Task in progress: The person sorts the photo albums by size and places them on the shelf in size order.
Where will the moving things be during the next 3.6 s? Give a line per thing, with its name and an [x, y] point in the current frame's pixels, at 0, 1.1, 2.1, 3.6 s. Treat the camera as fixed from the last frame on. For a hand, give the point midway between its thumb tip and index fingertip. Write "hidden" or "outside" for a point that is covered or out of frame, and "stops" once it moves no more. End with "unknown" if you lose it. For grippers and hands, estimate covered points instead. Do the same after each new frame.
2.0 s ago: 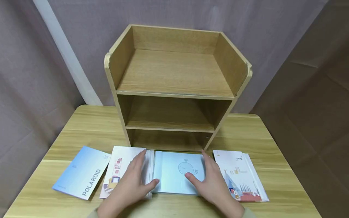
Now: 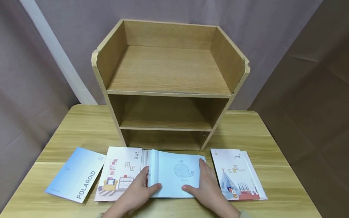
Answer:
light blue whale photo album: [177, 174] [173, 173] [166, 160] [176, 126]
left hand: [165, 175] [158, 171] [145, 157] [144, 141]
right hand: [197, 171] [202, 165] [200, 172] [218, 144]

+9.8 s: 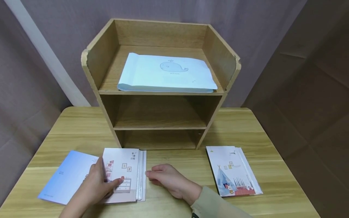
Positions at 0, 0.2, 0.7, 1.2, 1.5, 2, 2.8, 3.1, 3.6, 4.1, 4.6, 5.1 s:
photo album with yellow armchair and dresser cover: [124, 174] [124, 173] [127, 175] [131, 178] [137, 177] [142, 176] [146, 171] [149, 165] [154, 154] [153, 152] [150, 150] [145, 141]
left hand: [121, 167] [122, 168] [124, 167] [127, 168] [129, 168] [131, 167] [134, 163] [137, 160] [148, 166] [149, 164] [146, 159] [141, 152]
right hand: [155, 172] [155, 171] [155, 171] [156, 174] [158, 171] [162, 170] [166, 168] [170, 163] [175, 155] [175, 153] [173, 147] [168, 153]

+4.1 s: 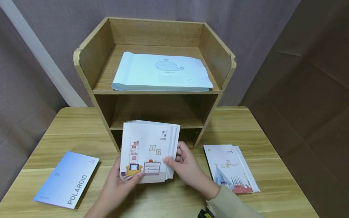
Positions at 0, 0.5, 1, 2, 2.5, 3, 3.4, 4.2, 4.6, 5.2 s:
photo album with yellow armchair and dresser cover: [149, 152] [146, 150] [141, 141] [138, 133] [134, 127] [134, 122] [134, 118] [134, 112] [135, 110] [135, 108]
left hand: [145, 164] [142, 159] [137, 152] [134, 148] [128, 144] [130, 143] [130, 138] [131, 135] [130, 132] [130, 131]
right hand: [172, 152] [170, 146] [165, 153] [164, 151] [160, 145] [159, 139] [159, 137] [162, 135] [163, 133] [163, 132]

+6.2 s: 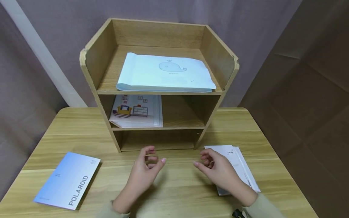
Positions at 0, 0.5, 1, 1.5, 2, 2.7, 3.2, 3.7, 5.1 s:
photo album with teepee tent cover: [234, 165] [234, 165] [230, 169] [227, 170] [221, 173] [218, 175] [213, 173] [203, 167] [185, 152]
left hand: [166, 152] [192, 163] [210, 169] [211, 172] [212, 175] [206, 176] [198, 175] [190, 169] [182, 163]
right hand: [202, 159] [229, 157] [238, 157] [235, 160] [232, 161] [230, 160] [226, 156] [219, 152] [206, 139]

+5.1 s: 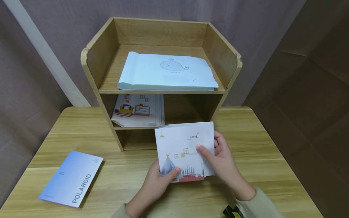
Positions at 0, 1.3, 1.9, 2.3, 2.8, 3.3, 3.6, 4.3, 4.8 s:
photo album with teepee tent cover: [185, 151] [176, 135] [179, 131] [180, 129] [183, 124] [183, 121] [183, 119] [182, 119] [181, 116]
left hand: [184, 162] [175, 146] [175, 145] [173, 144] [174, 139] [174, 134] stops
right hand: [208, 138] [199, 152] [201, 150] [203, 146] [205, 141] [205, 135] stops

